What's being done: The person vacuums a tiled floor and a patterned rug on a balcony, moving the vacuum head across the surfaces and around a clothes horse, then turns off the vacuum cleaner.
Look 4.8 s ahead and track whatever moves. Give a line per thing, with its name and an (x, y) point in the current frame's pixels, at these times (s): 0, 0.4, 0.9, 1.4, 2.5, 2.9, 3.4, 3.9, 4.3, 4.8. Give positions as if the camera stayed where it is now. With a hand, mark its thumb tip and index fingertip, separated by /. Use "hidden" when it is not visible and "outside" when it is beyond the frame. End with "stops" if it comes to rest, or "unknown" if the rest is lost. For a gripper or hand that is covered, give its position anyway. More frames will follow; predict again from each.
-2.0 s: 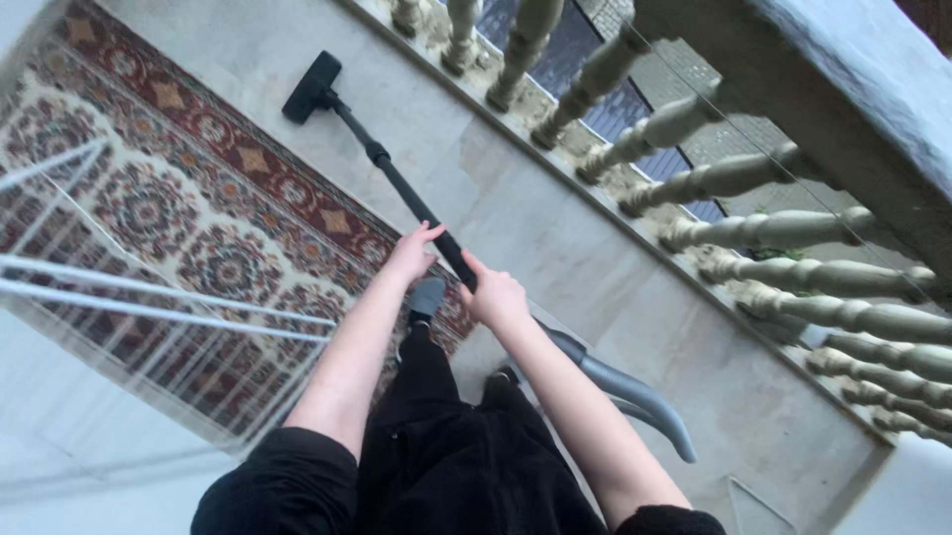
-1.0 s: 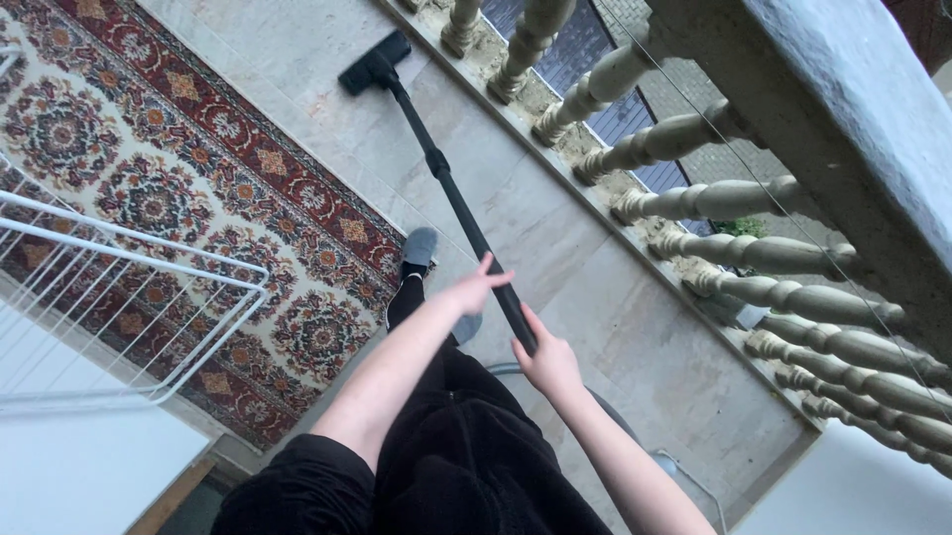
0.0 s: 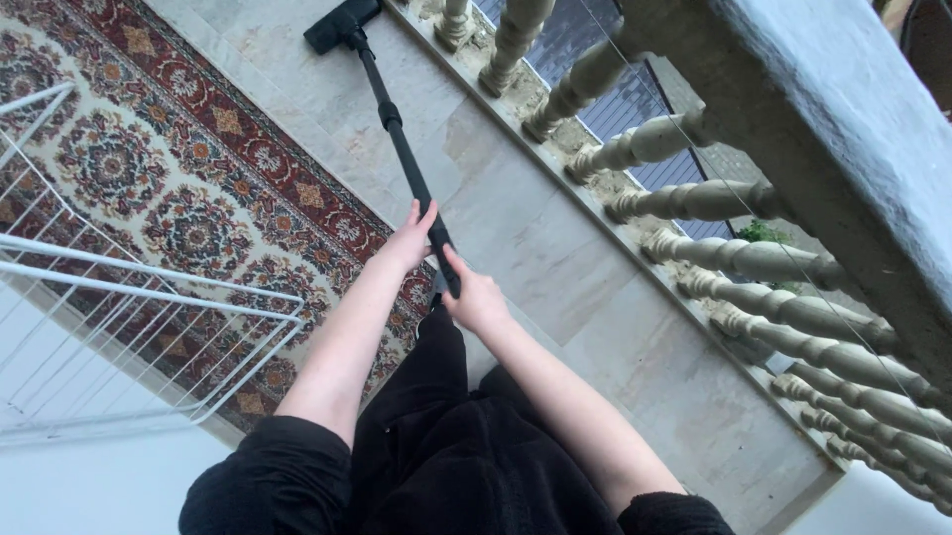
black vacuum cleaner wand with floor head and hose: (412, 171) (485, 230) (572, 332) (583, 359) (374, 286) (372, 288) (369, 285) (384, 321) (435, 390) (501, 473)
left hand: (428, 252)/(434, 203) (496, 296)/(501, 247) (580, 409)/(592, 353) (585, 414)/(609, 391) (381, 343)/(399, 308) (383, 349)/(398, 314) (381, 347)/(396, 313) (394, 371)/(410, 338) (443, 427)/(461, 397) (506, 508)/(530, 488)
right hand: (443, 292)/(443, 247) (530, 354)/(530, 310) (628, 481)/(633, 435) outside/(652, 479) (408, 416)/(408, 364) (404, 422)/(406, 371) (402, 425)/(403, 372) (415, 458)/(417, 410) outside/(471, 491) outside

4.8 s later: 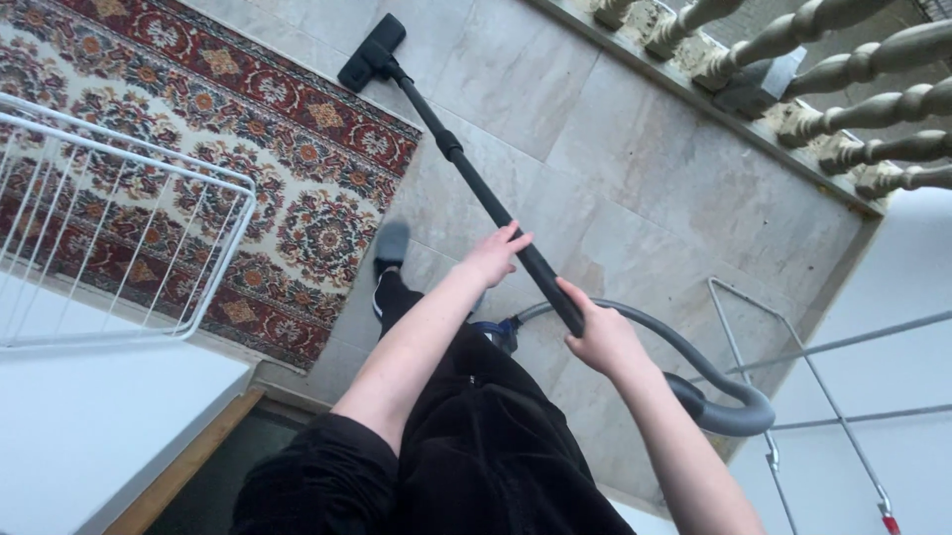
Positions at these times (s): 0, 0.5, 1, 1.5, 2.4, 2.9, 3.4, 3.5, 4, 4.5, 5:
black vacuum cleaner wand with floor head and hose: (482, 193) (430, 161) (316, 100) (314, 115) (376, 256) (276, 200) (137, 131) (111, 129) (122, 125) (242, 169) (364, 210)
left hand: (511, 268)/(530, 236) (464, 243)/(476, 209) (345, 195)/(357, 149) (343, 211)/(357, 169) (438, 294)/(399, 268) (335, 237)/(318, 231) (218, 180)/(182, 153) (146, 145)/(151, 150) (214, 202)/(184, 154) (316, 235)/(291, 190) (439, 271)/(430, 229)
right hand: (568, 338)/(559, 282) (497, 302)/(488, 246) (353, 234)/(348, 178) (353, 256)/(347, 198) (471, 401)/(459, 347) (355, 314)/(336, 267) (197, 224)/(176, 178) (163, 215)/(148, 171) (196, 215)/(169, 164) (317, 249)/(290, 207) (482, 296)/(443, 254)

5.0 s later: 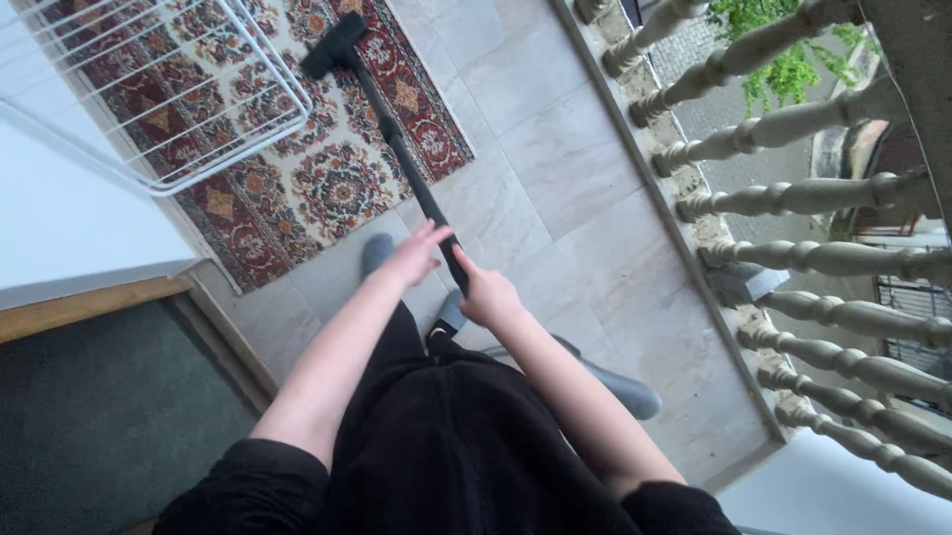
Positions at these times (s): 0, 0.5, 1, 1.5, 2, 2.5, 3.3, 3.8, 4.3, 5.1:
black vacuum cleaner wand with floor head and hose: (414, 178) (384, 157) (309, 63) (262, 23) (340, 90) (463, 200) (372, 103) (293, 12) (346, 56) (524, 252)
left hand: (436, 265)/(451, 227) (411, 262)/(429, 222) (340, 166)/(350, 116) (273, 120)/(283, 70) (353, 192)/(373, 139) (463, 295)/(507, 261) (376, 207)/(407, 165) (303, 129)/(321, 73) (361, 167)/(384, 119) (520, 333)/(564, 331)
right hand: (468, 300)/(457, 249) (430, 286)/(423, 236) (344, 172)/(333, 122) (265, 111)/(272, 77) (383, 189)/(373, 147) (534, 323)/(520, 274) (418, 213)/(410, 168) (325, 112)/(322, 66) (396, 159)/(390, 117) (598, 407)/(594, 348)

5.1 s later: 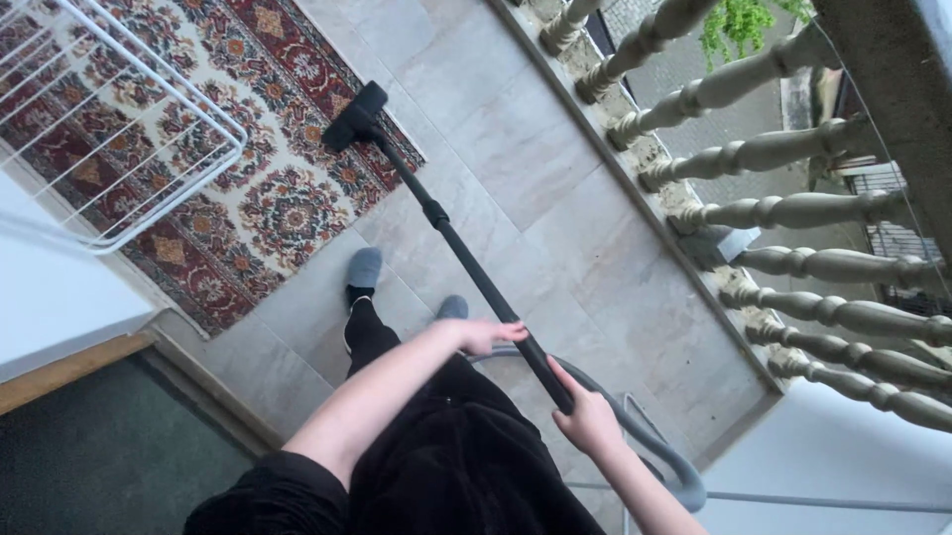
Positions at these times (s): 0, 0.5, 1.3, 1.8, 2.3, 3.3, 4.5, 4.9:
black vacuum cleaner wand with floor head and hose: (470, 263) (404, 180) (247, 16) (280, 56) (376, 163) (444, 235) (248, 103) (284, 141)
left hand: (483, 344)/(528, 335) (414, 263)/(451, 234) (266, 129)/(292, 73) (313, 164)/(336, 118) (397, 246)/(420, 207) (470, 317)/(489, 272) (276, 198)/(282, 142) (308, 230)/(320, 183)
right hand: (561, 415)/(550, 354) (472, 290)/(462, 245) (290, 125)/(286, 78) (328, 158)/(329, 115) (440, 273)/(432, 225) (531, 355)/(515, 306) (296, 202)/(282, 157) (337, 250)/(325, 202)

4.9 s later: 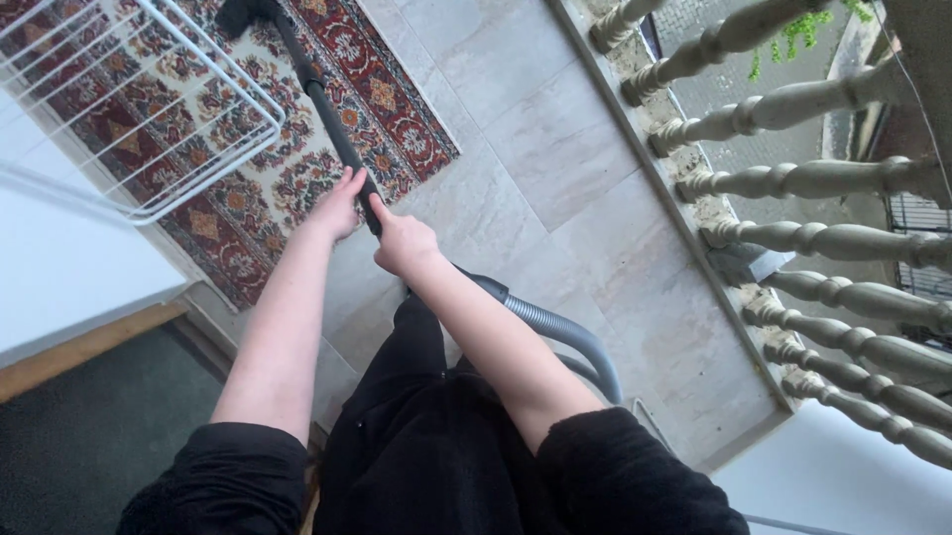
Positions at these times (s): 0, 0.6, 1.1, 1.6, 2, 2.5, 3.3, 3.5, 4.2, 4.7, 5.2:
black vacuum cleaner wand with floor head and hose: (336, 131) (429, 233) (440, 243) (441, 228) (382, 172) (290, 88) (241, 75) (264, 92) (372, 216) (391, 238) (417, 245)
left hand: (350, 219)/(365, 173) (447, 291)/(461, 261) (473, 320)/(482, 283) (468, 305)/(499, 282) (460, 232)/(452, 215) (343, 181)/(350, 133) (301, 175)/(301, 123) (328, 202)/(335, 150) (429, 286)/(435, 244) (447, 298)/(456, 264) (472, 288)/(482, 271)
right hand: (385, 248)/(374, 198) (505, 376)/(495, 322) (520, 383)/(510, 334) (536, 372)/(528, 323) (469, 302)/(460, 256) (364, 197)/(350, 149) (301, 179)/(291, 128) (338, 207)/(323, 158) (442, 353)/(432, 300) (465, 368)/(463, 319) (506, 402)/(500, 347)

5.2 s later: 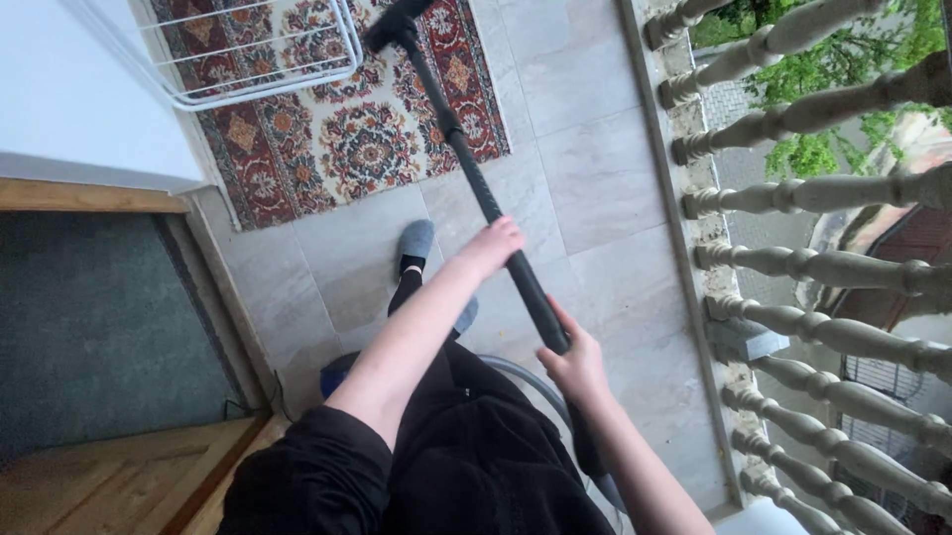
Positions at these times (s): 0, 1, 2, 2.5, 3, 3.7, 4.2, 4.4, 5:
black vacuum cleaner wand with floor head and hose: (480, 189) (371, 261) (433, 269) (396, 250) (497, 271) (491, 166) outside outside outside
left hand: (503, 262)/(521, 247) (397, 310)/(412, 291) (457, 313)/(463, 296) (399, 293)/(414, 257) (511, 307)/(518, 299) (482, 227)/(496, 226) (411, 81)/(441, 63) (391, 14)/outside outside
right hand: (541, 351)/(548, 297) (457, 376)/(450, 322) (551, 392)/(543, 347) (457, 351)/(456, 313) (616, 402)/(613, 356) (532, 291)/(548, 258) (442, 86)/(461, 66) (420, 15)/outside outside

